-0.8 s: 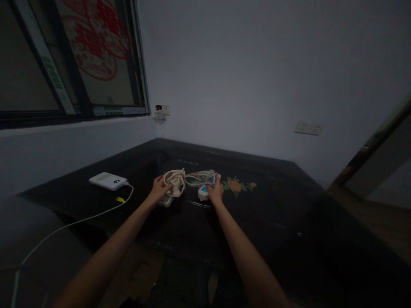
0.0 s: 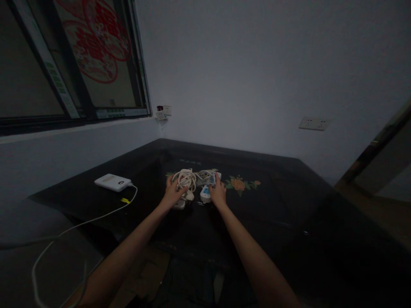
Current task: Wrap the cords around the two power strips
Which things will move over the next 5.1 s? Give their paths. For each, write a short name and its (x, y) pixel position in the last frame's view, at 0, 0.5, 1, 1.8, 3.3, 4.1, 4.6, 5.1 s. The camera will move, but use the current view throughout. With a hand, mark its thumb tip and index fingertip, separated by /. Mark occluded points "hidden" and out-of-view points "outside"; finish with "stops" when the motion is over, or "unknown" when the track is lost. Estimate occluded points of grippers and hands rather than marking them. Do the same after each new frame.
left hand: (186, 187)/(184, 179) (184, 182)/(181, 173) (182, 181)/(180, 173) (174, 173)/(172, 167) (239, 195)/(246, 198) stops
right hand: (210, 186)/(216, 174) (208, 190)/(213, 179) (206, 190)/(211, 179) (224, 190)/(225, 186) (239, 189)/(234, 194) stops

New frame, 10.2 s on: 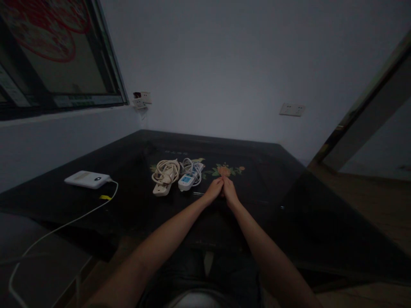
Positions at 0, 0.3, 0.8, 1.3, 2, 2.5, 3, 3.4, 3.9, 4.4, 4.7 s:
left hand: (224, 180)/(230, 182) (224, 181)/(230, 182) (224, 181)/(230, 181) (223, 181)/(230, 182) (224, 181)/(230, 182) (223, 181)/(230, 181) (223, 181)/(230, 182) (223, 180)/(227, 185) (187, 170)/(187, 172) (194, 181)/(188, 164) (196, 180)/(191, 163)

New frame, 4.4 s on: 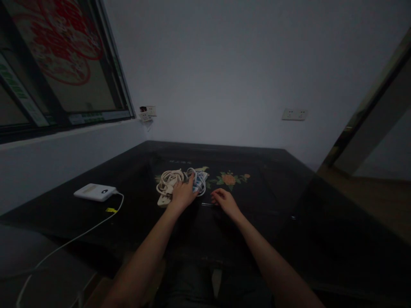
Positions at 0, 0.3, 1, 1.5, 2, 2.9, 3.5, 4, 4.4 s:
white power strip with blue sockets: (196, 185) (199, 184) (217, 184) (232, 195) (233, 192) (223, 197) (227, 201) stops
left hand: (198, 191)/(192, 174) (201, 190)/(195, 173) (214, 193)/(212, 175) (226, 209)/(228, 186) (224, 198)/(223, 183) (218, 194)/(217, 189) (221, 198)/(220, 192) stops
right hand: (213, 194)/(213, 195) (213, 194)/(212, 196) (236, 182)/(236, 181) (244, 180)/(246, 180) (248, 178)/(249, 176) (238, 183)/(241, 185) (242, 182)/(239, 186) (253, 177)/(257, 173) (256, 176)/(260, 171)

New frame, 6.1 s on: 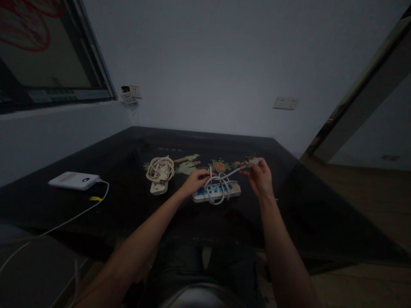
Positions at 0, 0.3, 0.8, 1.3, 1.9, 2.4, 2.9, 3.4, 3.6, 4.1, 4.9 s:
left hand: (212, 177)/(217, 176) (211, 176)/(217, 175) (214, 179)/(217, 179) (214, 180)/(218, 178) (212, 186)/(218, 184) (212, 182)/(216, 179) (213, 182)/(217, 179) (213, 184)/(219, 182) (212, 181)/(217, 179) (196, 166)/(197, 160) (191, 158)/(190, 154)
right hand: (253, 164)/(254, 162) (239, 178)/(242, 168) (224, 190)/(221, 179) (220, 190)/(217, 185) (224, 193)/(220, 183) (226, 180)/(224, 181) (226, 177)/(217, 171) (222, 179)/(217, 176) (223, 178)/(217, 176) (225, 178)/(220, 177) (229, 178)/(225, 175)

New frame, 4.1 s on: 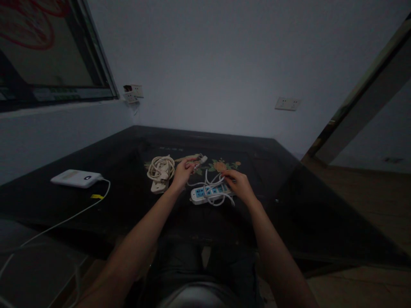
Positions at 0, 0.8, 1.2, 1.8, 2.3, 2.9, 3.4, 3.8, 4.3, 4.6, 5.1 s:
white power strip with blue sockets: (213, 193) (213, 193) (214, 192) (214, 192) (213, 192) (213, 192) (216, 191) (216, 191) (216, 190) (217, 189) (225, 188)
left hand: (196, 166)/(198, 160) (192, 158)/(191, 153) (190, 157)/(187, 155) (185, 154)/(187, 149) (187, 154)/(186, 147) (190, 156)/(189, 150) (195, 159)/(194, 153) (202, 164)/(200, 158) (202, 166)/(200, 159) (203, 165)/(202, 159) (184, 153)/(183, 153)
right hand: (226, 178)/(220, 177) (230, 178)/(225, 174) (230, 175)/(228, 173) (233, 177)/(228, 171) (226, 194)/(215, 183) (223, 196)/(216, 183) (219, 163)/(220, 164) (225, 165)/(223, 160) (230, 197)/(229, 182) (231, 198)/(230, 182) (239, 191)/(237, 176)

